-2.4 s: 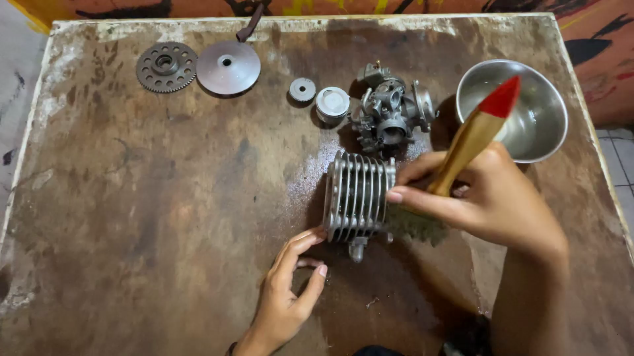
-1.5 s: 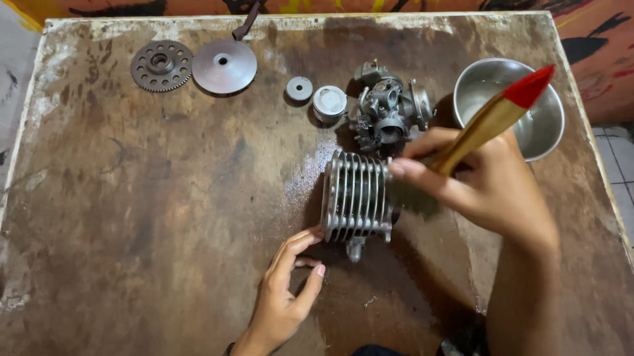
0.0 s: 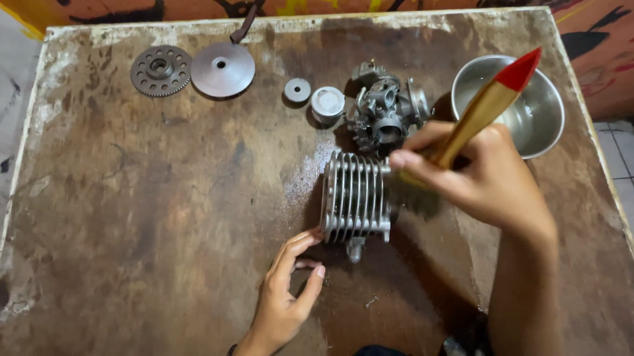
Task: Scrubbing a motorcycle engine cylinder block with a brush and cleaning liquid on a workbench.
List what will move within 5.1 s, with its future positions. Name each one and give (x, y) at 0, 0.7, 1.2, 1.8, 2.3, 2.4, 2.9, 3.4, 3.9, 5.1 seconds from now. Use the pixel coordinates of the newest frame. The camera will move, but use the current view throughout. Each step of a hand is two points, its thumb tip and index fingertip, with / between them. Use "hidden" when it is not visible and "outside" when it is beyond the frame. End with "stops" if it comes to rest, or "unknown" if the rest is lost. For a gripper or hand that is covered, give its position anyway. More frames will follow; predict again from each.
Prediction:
wooden brush with red-tipped handle: (461, 140) (455, 143) (439, 157) (451, 140) (440, 157) (448, 142) (454, 148) (448, 147) (441, 155) (434, 157)
right hand: (397, 159)/(400, 159) (398, 155)/(405, 153) (388, 195)/(391, 185) (392, 156)/(402, 151) (388, 188)/(395, 178) (391, 160)/(400, 154) (397, 176)/(403, 168) (394, 156)/(403, 149) (387, 176)/(393, 171) (383, 178)/(390, 172)

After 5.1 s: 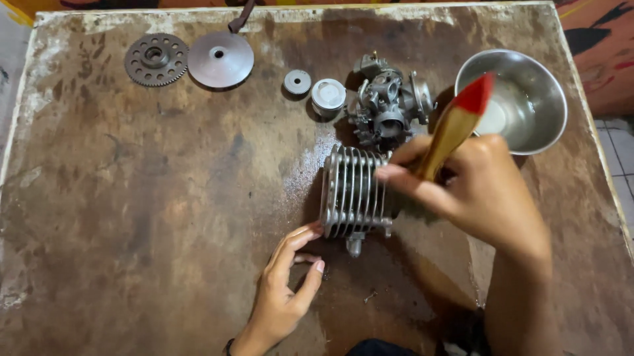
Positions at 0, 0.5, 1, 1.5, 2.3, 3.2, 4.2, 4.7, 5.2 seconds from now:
wooden brush with red-tipped handle: (439, 151) (446, 148) (444, 153) (449, 142) (449, 151) (449, 132) (454, 137) (453, 144) (451, 138)
right hand: (386, 172)/(393, 166) (388, 160)/(401, 155) (388, 185)/(395, 173) (389, 158)/(400, 149) (390, 171)/(394, 167) (393, 145)/(402, 140) (393, 151)/(399, 146) (393, 168)/(400, 161) (394, 150)/(403, 145)

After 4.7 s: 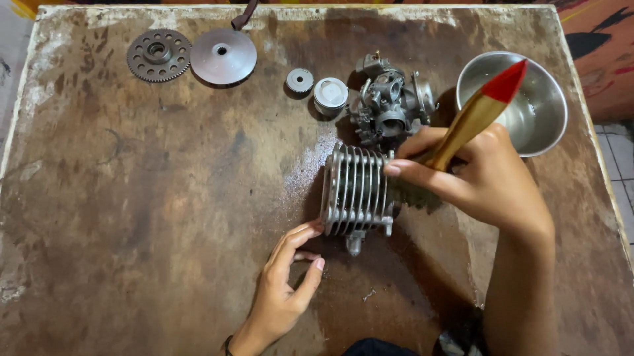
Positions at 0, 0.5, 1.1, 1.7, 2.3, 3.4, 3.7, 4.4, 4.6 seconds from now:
wooden brush with red-tipped handle: (453, 143) (451, 138) (444, 148) (454, 148) (477, 149) (552, 69) outside (511, 167) (491, 185)
left hand: (319, 260)/(316, 228) (320, 261)/(317, 230) (320, 261)/(317, 228) (320, 262)/(317, 228) (319, 260)/(315, 228) (328, 263)/(313, 224) (320, 263)/(309, 228) (362, 241)/(350, 194) (362, 238)/(352, 203)
right hand: (394, 167)/(400, 160) (395, 148)/(404, 144) (391, 179)/(398, 167) (392, 172)/(402, 161) (427, 177)/(416, 166) (517, 82)/(513, 73) (584, 67)/(584, 53) (431, 173)/(429, 142) (401, 193)/(407, 166)

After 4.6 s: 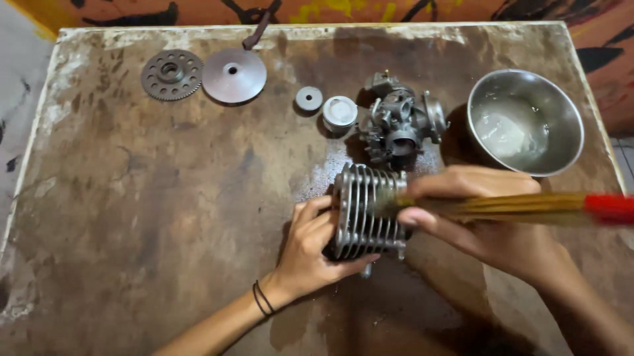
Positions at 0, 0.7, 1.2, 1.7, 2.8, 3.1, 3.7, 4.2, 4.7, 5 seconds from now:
wooden brush with red-tipped handle: (500, 209) (420, 312) (364, 350) (379, 327) (380, 348) (389, 336) (420, 332) (391, 342) (419, 327) (425, 320)
left hand: (370, 257)/(359, 221) (331, 260)/(361, 217) (299, 194)/(366, 220) (315, 204)/(364, 219) (337, 233)/(367, 221) (329, 222)/(360, 219) (348, 240)/(359, 225) (331, 230)/(334, 242) (341, 263)/(358, 230) (335, 264)/(351, 225)
right hand: (408, 214)/(413, 187) (381, 272)/(380, 251) (360, 318)/(334, 300) (352, 282)/(348, 261) (353, 306)/(350, 294) (360, 283)/(362, 272) (382, 274)/(389, 266) (359, 290)/(362, 281) (375, 261)/(380, 253) (373, 255)/(378, 248)

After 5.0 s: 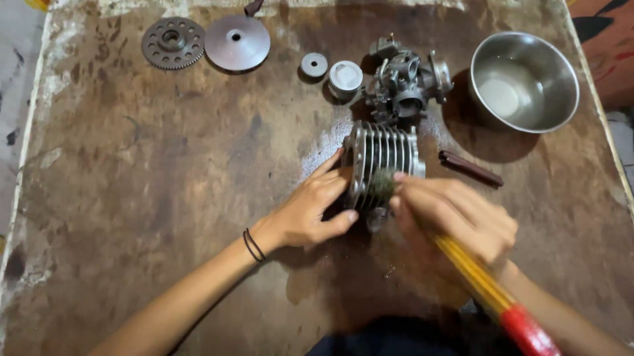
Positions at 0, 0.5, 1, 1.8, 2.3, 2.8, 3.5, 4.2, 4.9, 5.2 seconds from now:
wooden brush with red-tipped handle: (451, 249) (402, 286) (422, 281) (427, 237) (425, 263) (426, 215) (432, 241) (423, 169) (442, 257) (428, 260)
right hand: (397, 196)/(404, 187) (368, 255)/(359, 230) (396, 238)/(378, 216) (381, 205)/(379, 175) (383, 232)/(368, 209) (384, 191)/(373, 168) (387, 217)/(377, 190) (381, 158)/(375, 136) (402, 231)/(388, 211) (394, 231)/(387, 212)

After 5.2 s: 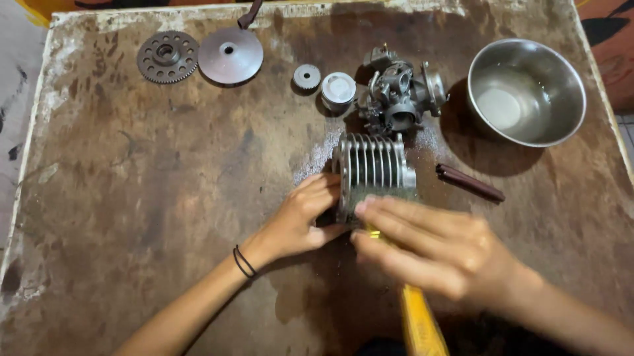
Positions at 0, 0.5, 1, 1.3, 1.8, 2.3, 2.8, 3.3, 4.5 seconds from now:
wooden brush with red-tipped handle: (410, 287) (404, 294) (385, 300) (395, 296) (385, 297) (383, 292) (393, 277) (376, 277) (487, 155)
finned metal engine cylinder block: (373, 178) (376, 174) (374, 173) (375, 172) (373, 174) (373, 176) (373, 173) (378, 173) (369, 160)
left hand: (345, 232)/(352, 196) (341, 229)/(351, 195) (340, 227)/(347, 192) (340, 228)/(347, 190) (331, 234)/(347, 191) (335, 223)/(348, 192) (337, 222)/(349, 193) (365, 206)/(363, 196) (371, 192)/(367, 157)
right hand: (376, 253)/(367, 235) (375, 267)/(364, 247) (352, 263)/(352, 247) (357, 260)/(360, 250) (364, 262)/(358, 256) (354, 269)/(351, 254) (372, 266)/(365, 255) (369, 270)/(354, 254) (410, 167)/(414, 136)

